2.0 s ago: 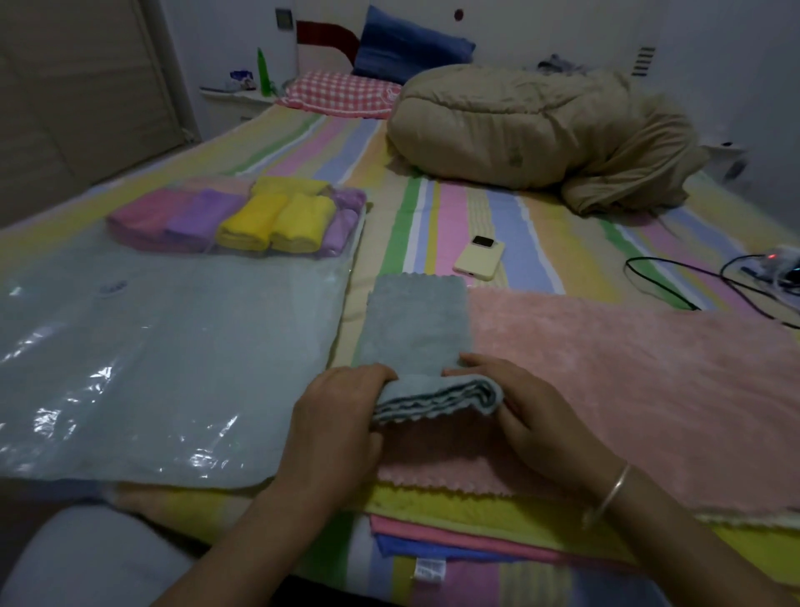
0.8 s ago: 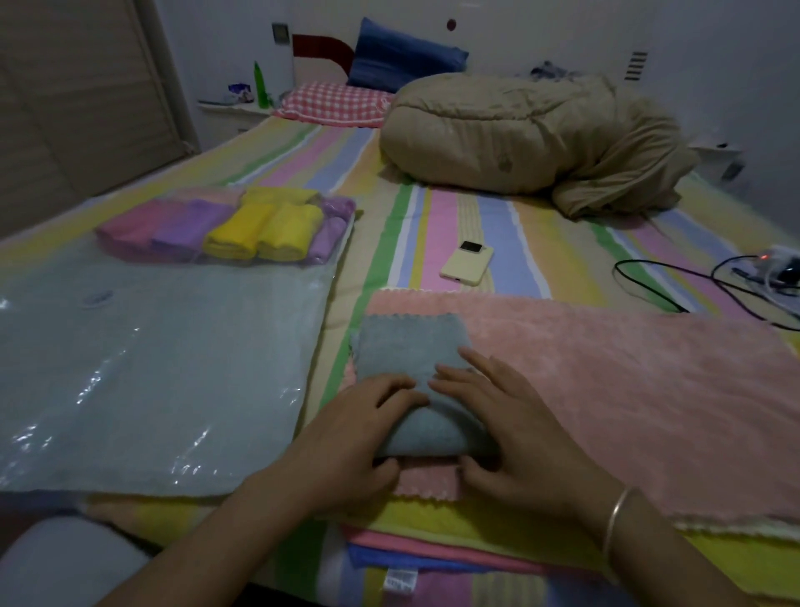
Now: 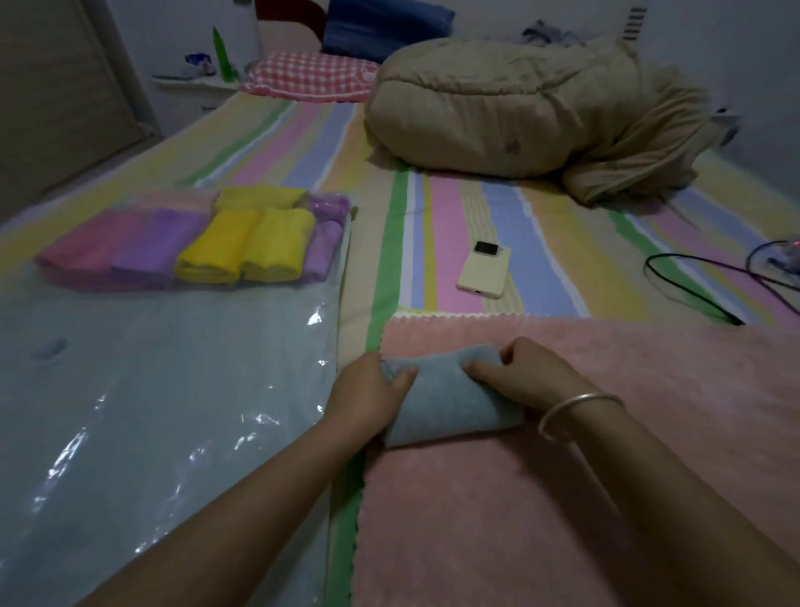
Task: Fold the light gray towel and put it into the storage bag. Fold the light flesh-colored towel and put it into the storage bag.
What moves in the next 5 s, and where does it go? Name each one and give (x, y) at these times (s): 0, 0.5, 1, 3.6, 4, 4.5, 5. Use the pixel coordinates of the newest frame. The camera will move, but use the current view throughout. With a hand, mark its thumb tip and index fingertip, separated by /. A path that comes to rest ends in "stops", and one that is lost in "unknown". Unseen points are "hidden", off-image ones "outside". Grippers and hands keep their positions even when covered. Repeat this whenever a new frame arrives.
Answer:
light gray towel: (448, 397) (413, 422) outside (30, 303) (47, 305) stops
clear plastic storage bag: (162, 388) (162, 388) (162, 388) (224, 372) (233, 362) (211, 337) (211, 337)
left hand: (413, 361)/(388, 373) (416, 439)/(445, 356) outside (68, 342)/(79, 327) (67, 413)/(88, 375) outside outside/(606, 572)
right hand: (461, 362)/(496, 371) (434, 390)/(440, 345) (88, 463)/(123, 414) outside outside (431, 574)/(423, 543) outside

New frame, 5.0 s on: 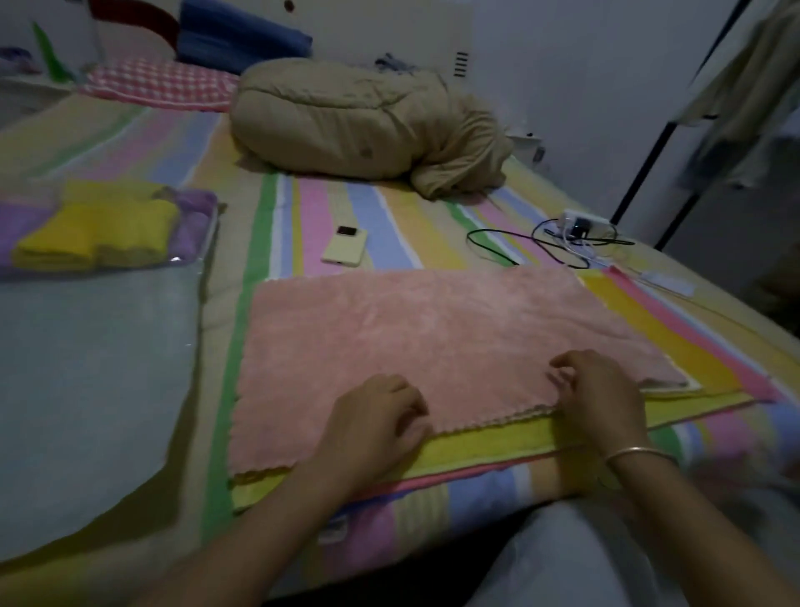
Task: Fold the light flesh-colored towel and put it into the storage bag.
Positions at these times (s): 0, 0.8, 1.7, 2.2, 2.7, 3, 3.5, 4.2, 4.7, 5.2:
light flesh-pink towel: (431, 350) (444, 348) (372, 366) (375, 357) (370, 372) (368, 372) (368, 359) (358, 364) (335, 352) (319, 373)
left hand: (431, 425)/(421, 413) (463, 391)/(467, 400) (384, 369)/(364, 327) (393, 390)/(399, 371) (263, 396)/(280, 373) (242, 392)/(263, 361) (392, 375)/(369, 348) (505, 374)/(455, 373) (405, 359)/(410, 368) (252, 403)/(276, 398)
right hand: (557, 382)/(558, 371) (602, 360)/(608, 342) (369, 290)/(351, 285) (330, 269)/(340, 268) (257, 271)/(267, 273) (260, 278)/(261, 273) (423, 301)/(427, 280) (436, 307)/(424, 278) (402, 270)/(395, 250) (262, 304)/(270, 294)

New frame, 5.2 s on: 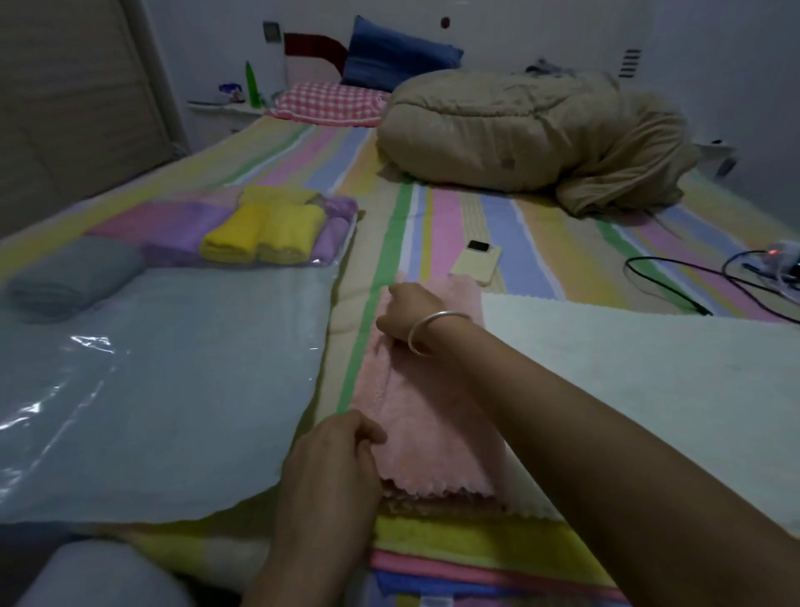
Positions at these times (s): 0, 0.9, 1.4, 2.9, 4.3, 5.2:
light flesh-pink towel: (431, 400) (422, 374) (458, 385) (460, 377) (61, 423) (192, 294)
clear plastic storage bag: (162, 350) (162, 350) (162, 350) (162, 350) (162, 350) (117, 348)
left hand: (363, 427)/(388, 428) (481, 450)/(459, 377) (445, 448)/(440, 430) (445, 323)/(397, 342) outside outside/(12, 330)
right hand: (384, 316)/(393, 305) (477, 458)/(456, 429) (565, 424)/(539, 425) (493, 326)/(523, 353) (126, 491)/(126, 468) outside/(20, 354)

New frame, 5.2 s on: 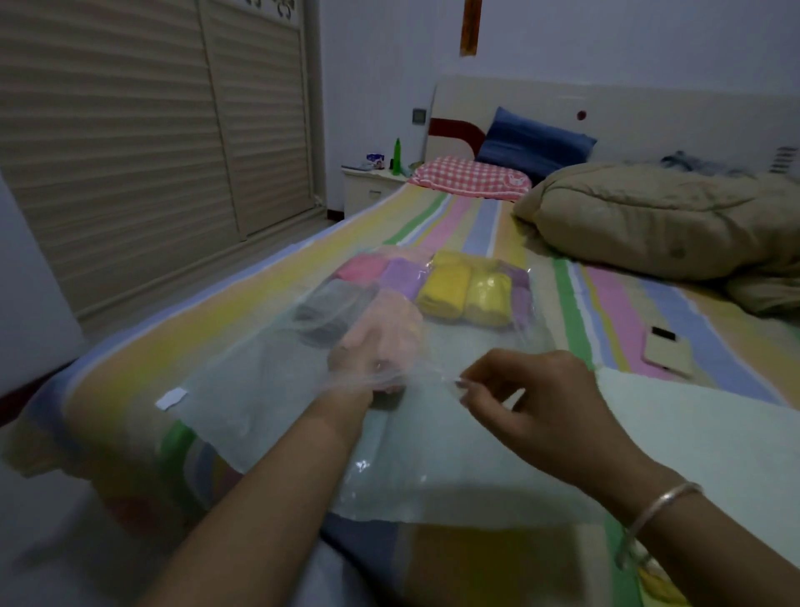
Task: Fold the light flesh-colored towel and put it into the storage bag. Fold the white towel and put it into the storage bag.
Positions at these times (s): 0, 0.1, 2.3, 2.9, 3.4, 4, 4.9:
light flesh-pink towel: (388, 335) (387, 331) (382, 313) (389, 314) stops
white towel: (712, 457) (712, 457) (712, 457) (712, 457) (712, 457) (721, 489) (731, 530)
clear plastic storage bag: (400, 382) (474, 392) stops
left hand: (305, 325)/(315, 351) (369, 324)/(356, 367) (396, 317)/(380, 297) outside outside outside (778, 512)/(761, 463)
right hand: (463, 385)/(460, 390) (456, 388)/(455, 402) (458, 365)/(445, 371) (736, 531)/(713, 522) outside outside (766, 409)/(748, 402)

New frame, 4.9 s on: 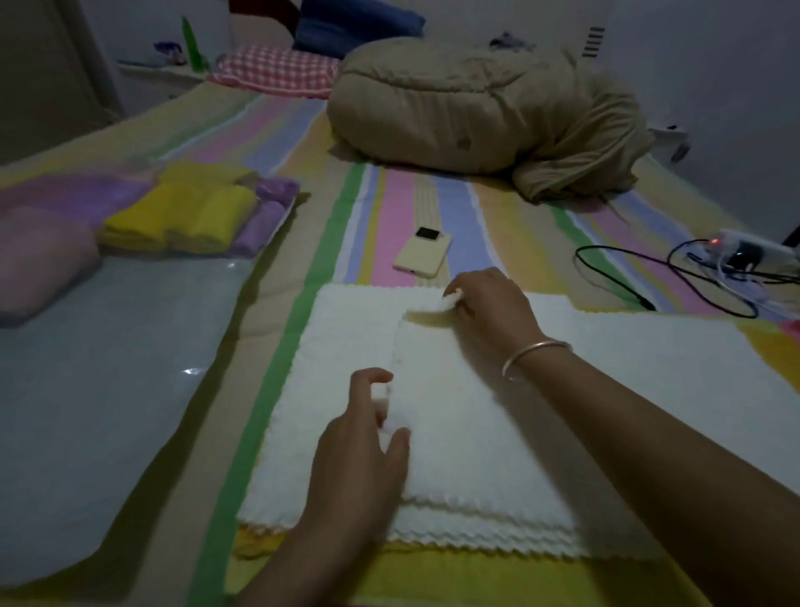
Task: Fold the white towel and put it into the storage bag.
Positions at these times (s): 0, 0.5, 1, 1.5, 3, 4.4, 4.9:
white towel: (450, 419) (422, 409) (415, 412) (417, 406) (325, 409) (376, 490) (374, 481)
left hand: (409, 417)/(395, 370) (288, 446)/(307, 393) (304, 444)/(305, 396) (520, 442)/(525, 423) (257, 457)/(285, 429) (321, 457)/(312, 450) (357, 559)/(391, 469)
right hand: (466, 301)/(455, 296) (335, 272)/(346, 273) (389, 300)/(398, 272) (521, 326)/(540, 312) (321, 286)/(305, 267) (435, 472)/(434, 470) (432, 465)/(454, 411)

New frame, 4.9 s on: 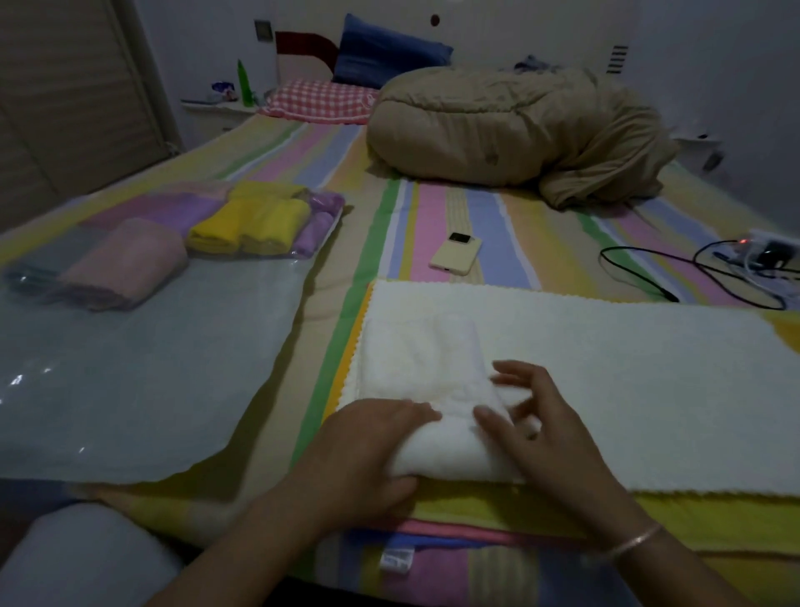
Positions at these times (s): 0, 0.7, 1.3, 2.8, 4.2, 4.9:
white towel: (431, 407) (427, 354) (323, 398) (76, 364) (204, 265) (201, 267)
clear plastic storage bag: (144, 325) (144, 325) (144, 325) (63, 328) (90, 320) (90, 320)
left hand: (414, 481)/(439, 417) (408, 317)/(378, 314) (309, 389)/(327, 349) (24, 376)/(42, 351) (173, 246)/(172, 239) (168, 286)/(152, 273)
right hand: (475, 405)/(491, 366) (447, 318)/(478, 344) (346, 331)/(339, 294) (147, 364)/(150, 376) (195, 286)/(186, 295) (220, 298)/(206, 303)

